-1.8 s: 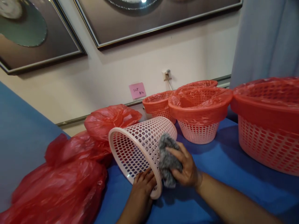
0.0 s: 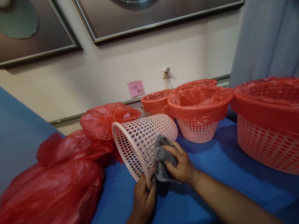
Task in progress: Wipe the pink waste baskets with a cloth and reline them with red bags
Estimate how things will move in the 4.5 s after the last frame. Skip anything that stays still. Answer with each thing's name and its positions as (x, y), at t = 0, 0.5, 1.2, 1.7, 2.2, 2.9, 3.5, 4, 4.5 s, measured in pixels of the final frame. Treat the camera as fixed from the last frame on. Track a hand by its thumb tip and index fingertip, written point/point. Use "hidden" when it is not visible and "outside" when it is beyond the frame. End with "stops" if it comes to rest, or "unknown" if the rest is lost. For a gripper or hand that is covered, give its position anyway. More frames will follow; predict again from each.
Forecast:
grey cleaning cloth: (164, 159) (162, 167) (169, 150) (176, 146) (158, 177) (159, 174) (163, 158) (176, 145) (157, 176)
left hand: (155, 180)/(158, 170) (158, 184)/(161, 168) (154, 181)/(160, 166) (153, 184)/(162, 168) (158, 188)/(156, 171) (158, 184)/(160, 170) (154, 181)/(159, 168) (152, 181)/(159, 166) (163, 182)/(161, 167)
right hand: (168, 161)/(164, 146) (166, 176)/(161, 157) (170, 156)/(168, 141) (176, 142)/(175, 134) (165, 185)/(155, 169) (164, 184)/(155, 169) (166, 165)/(162, 149) (176, 142)/(175, 133) (164, 189)/(153, 174)

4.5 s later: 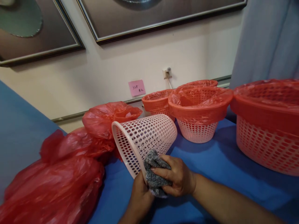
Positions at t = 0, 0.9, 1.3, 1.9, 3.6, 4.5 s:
grey cleaning cloth: (156, 173) (168, 149) (155, 163) (175, 143) (159, 175) (162, 173)
left hand: (162, 179)/(160, 165) (153, 175)/(158, 167) (156, 179)/(156, 168) (152, 181)/(151, 161) unknown
right hand: (163, 186)/(152, 171) (169, 151)/(169, 138) (160, 175)/(153, 158) (176, 140)/(175, 130) (164, 190)/(155, 171) (168, 186)/(156, 171)

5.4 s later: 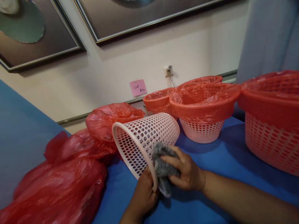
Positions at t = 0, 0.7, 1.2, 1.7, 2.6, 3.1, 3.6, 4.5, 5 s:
pink perforated waste basket: (145, 144) (145, 144) (141, 146) (142, 147) (145, 145) (146, 146) (150, 154) (142, 156) (138, 155)
grey cleaning cloth: (164, 166) (159, 177) (176, 145) (178, 143) (182, 142) (163, 176) (174, 160) (180, 144) (162, 184)
left hand: (161, 183)/(165, 165) (160, 179)/(159, 166) (156, 179)/(159, 165) (156, 183)/(161, 165) (156, 182)/(166, 169) (166, 189)/(166, 170) (160, 194)/(164, 175) (153, 196)/(161, 180) (159, 195)/(158, 175)
right hand: (169, 176)/(161, 157) (166, 191)/(154, 175) (175, 143)/(173, 133) (177, 139)/(174, 132) (180, 135)/(177, 130) (172, 193)/(159, 173) (178, 165)/(172, 148) (179, 139)/(175, 133) (171, 200)/(158, 179)

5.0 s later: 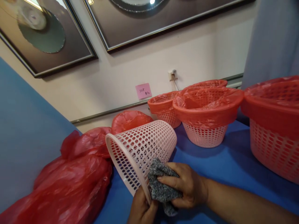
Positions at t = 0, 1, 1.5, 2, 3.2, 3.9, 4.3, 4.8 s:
pink perforated waste basket: (142, 155) (145, 152) (142, 153) (141, 155) hidden (151, 152) (147, 150) (145, 149)
grey cleaning cloth: (163, 184) (180, 144) (160, 188) (174, 151) (159, 195) (170, 163) (176, 147) (173, 154)
left hand: (159, 193)/(159, 175) (155, 188)/(160, 179) (163, 195)/(164, 182) (156, 195)/(159, 182) unknown
right hand: (171, 200)/(159, 178) (180, 143)/(178, 133) (170, 206)/(156, 186) (174, 155)/(171, 140) (170, 210)/(156, 191) (173, 168)/(168, 150) (178, 147)/(177, 136) (173, 153)/(172, 140)

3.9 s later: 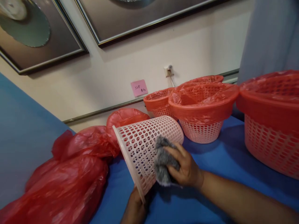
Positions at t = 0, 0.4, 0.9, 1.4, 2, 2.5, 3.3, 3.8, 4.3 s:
pink perforated waste basket: (147, 150) (143, 148) (141, 148) (140, 149) (140, 149) (142, 151) (144, 152) (145, 149) (145, 148)
grey cleaning cloth: (165, 161) (172, 145) (169, 152) (167, 154) (161, 167) (176, 143) (164, 164) (167, 156) (158, 177)
left hand: (154, 189)/(160, 180) (149, 182)/(151, 174) (147, 183)/(153, 171) (147, 182)/(152, 171) (153, 184)/(152, 169) unknown
right hand: (168, 166)/(164, 149) (173, 144)/(173, 133) (169, 151)/(168, 138) (168, 153)/(166, 140) (166, 180)/(158, 161) (176, 143)/(173, 132) (169, 175)/(160, 157) (170, 159)/(164, 145) (164, 194)/(153, 176)

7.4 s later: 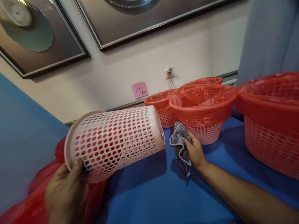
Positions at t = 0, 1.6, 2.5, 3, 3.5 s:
grey cleaning cloth: (180, 144) (177, 143) (176, 140) stops
right hand: (182, 137)/(180, 132) (177, 145)/(173, 133) (177, 145)/(176, 128) (177, 143)/(174, 129) (176, 142)/(177, 127)

